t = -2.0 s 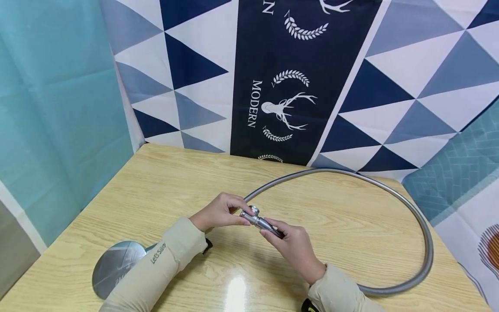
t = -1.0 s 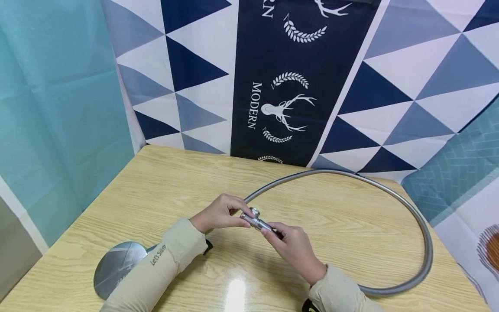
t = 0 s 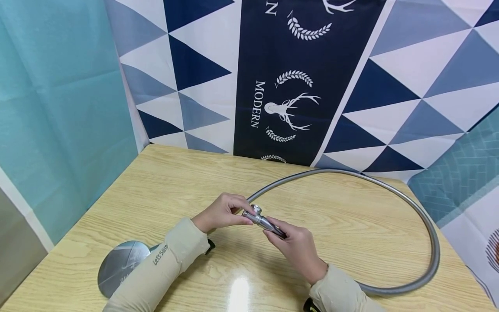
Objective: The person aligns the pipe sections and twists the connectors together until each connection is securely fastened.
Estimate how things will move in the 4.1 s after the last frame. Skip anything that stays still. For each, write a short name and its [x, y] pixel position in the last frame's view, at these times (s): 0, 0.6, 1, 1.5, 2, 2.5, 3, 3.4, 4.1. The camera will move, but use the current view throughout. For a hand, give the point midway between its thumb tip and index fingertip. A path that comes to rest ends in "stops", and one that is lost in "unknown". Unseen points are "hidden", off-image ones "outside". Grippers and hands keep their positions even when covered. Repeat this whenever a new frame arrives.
chrome T-shaped valve connector: [253, 215] [253, 217] [253, 216] [253, 217] [253, 217] [253, 217] [252, 217] [252, 218] [251, 225]
left hand: [261, 220] [261, 222] [261, 222] [261, 222] [261, 222] [261, 222] [260, 223] [260, 223] [258, 231]
right hand: [274, 226] [272, 227] [271, 227] [275, 232] [274, 232] [272, 228] [272, 229] [270, 229] [269, 237]

